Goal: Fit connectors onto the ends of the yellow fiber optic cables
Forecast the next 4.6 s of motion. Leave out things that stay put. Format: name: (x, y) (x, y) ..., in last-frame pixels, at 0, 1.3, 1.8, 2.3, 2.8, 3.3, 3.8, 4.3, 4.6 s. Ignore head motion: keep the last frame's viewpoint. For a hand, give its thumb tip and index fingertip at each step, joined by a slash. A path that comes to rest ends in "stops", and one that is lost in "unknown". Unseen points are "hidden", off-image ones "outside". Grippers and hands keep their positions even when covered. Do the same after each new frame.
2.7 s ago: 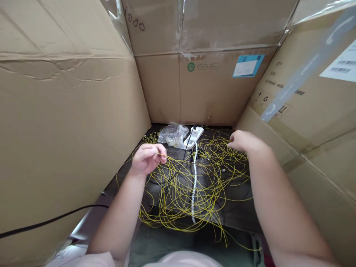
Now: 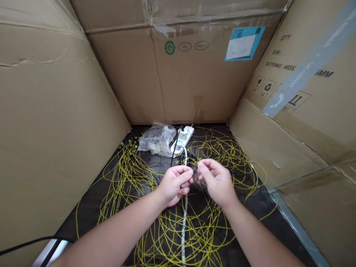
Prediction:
right hand: (200, 164)/(199, 167) (196, 174)/(192, 174) (195, 175)/(193, 173) (213, 154)/(208, 160) (208, 162)/(204, 162) (218, 169)/(214, 168) (216, 172)/(213, 174) (216, 173)/(213, 174) (213, 164)/(211, 164)

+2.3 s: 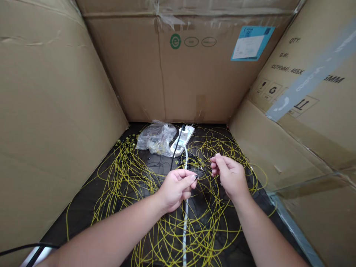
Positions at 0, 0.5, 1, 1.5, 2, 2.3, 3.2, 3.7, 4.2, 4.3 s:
right hand: (216, 156)/(210, 161) (209, 163)/(205, 163) (219, 170)/(215, 170) (216, 173)/(213, 175) (216, 174)/(213, 176) (215, 166)/(213, 165) (197, 177)/(196, 174) (198, 177)/(196, 175) (198, 178)/(195, 178) (197, 178)/(194, 180)

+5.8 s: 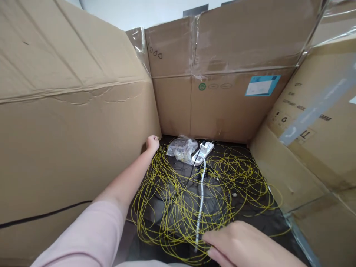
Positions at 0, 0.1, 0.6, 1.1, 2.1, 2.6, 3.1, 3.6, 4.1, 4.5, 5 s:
left hand: (159, 137)/(159, 138) (161, 140)/(160, 140) (164, 143)/(164, 141) (171, 153)/(172, 149) (170, 153)/(170, 150) stops
right hand: (207, 241)/(209, 254) (200, 228)/(202, 237) (227, 183)/(224, 179) (234, 180)/(233, 180) (242, 177)/(241, 175) (244, 181)/(240, 178) (236, 169)/(233, 171) (237, 169)/(231, 167) (235, 169)/(232, 167) (231, 167)/(228, 168) (230, 168)/(229, 169)

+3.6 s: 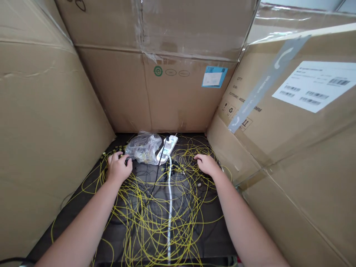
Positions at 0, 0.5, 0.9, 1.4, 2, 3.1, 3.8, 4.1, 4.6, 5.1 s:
right hand: (199, 160)/(194, 159) (198, 161)/(195, 159) (194, 159)/(192, 161) (194, 160)/(192, 161) (193, 159)/(192, 161) (196, 159)/(193, 158) (195, 158)/(192, 157) (194, 157)/(192, 157) (191, 158)/(191, 158) (194, 153)/(194, 154)

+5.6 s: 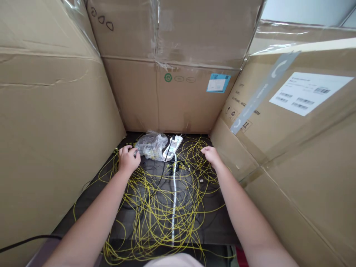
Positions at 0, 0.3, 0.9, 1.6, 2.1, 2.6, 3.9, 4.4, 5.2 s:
yellow fiber optic cable: (202, 151) (202, 152) (204, 148) (201, 149) (178, 125) (152, 136) (183, 136) (187, 149) (198, 153)
left hand: (138, 152)/(139, 150) (166, 147)/(168, 143) (204, 154)/(205, 150) (204, 142)/(203, 144) (171, 103)/(172, 105) (145, 95)/(147, 96) (178, 129)/(179, 131) (182, 152)/(187, 153) unknown
right hand: (201, 149)/(201, 152) (203, 152)/(201, 153) (205, 148)/(206, 145) (199, 154)/(197, 153) (201, 154)/(199, 153) (202, 152)/(200, 151) (203, 150)/(201, 150) (198, 146)/(186, 151) (190, 158)/(185, 163)

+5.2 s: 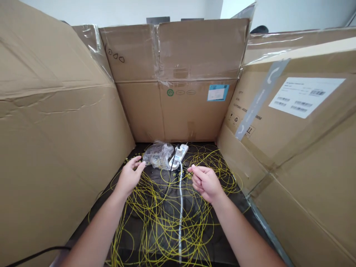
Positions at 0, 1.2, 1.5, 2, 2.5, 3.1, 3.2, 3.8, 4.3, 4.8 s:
yellow fiber optic cable: (200, 161) (188, 177) (188, 182) (190, 192) (186, 182) (189, 188) (189, 191) (187, 190) (185, 187) (190, 181)
right hand: (193, 166)/(189, 171) (190, 171)/(186, 175) (190, 169)/(185, 174) (195, 166)/(192, 171) (191, 176)/(187, 170) (194, 168)/(189, 171) (195, 168)/(191, 170) (195, 169)/(194, 171) (190, 173)/(188, 177) (188, 176)/(187, 180)

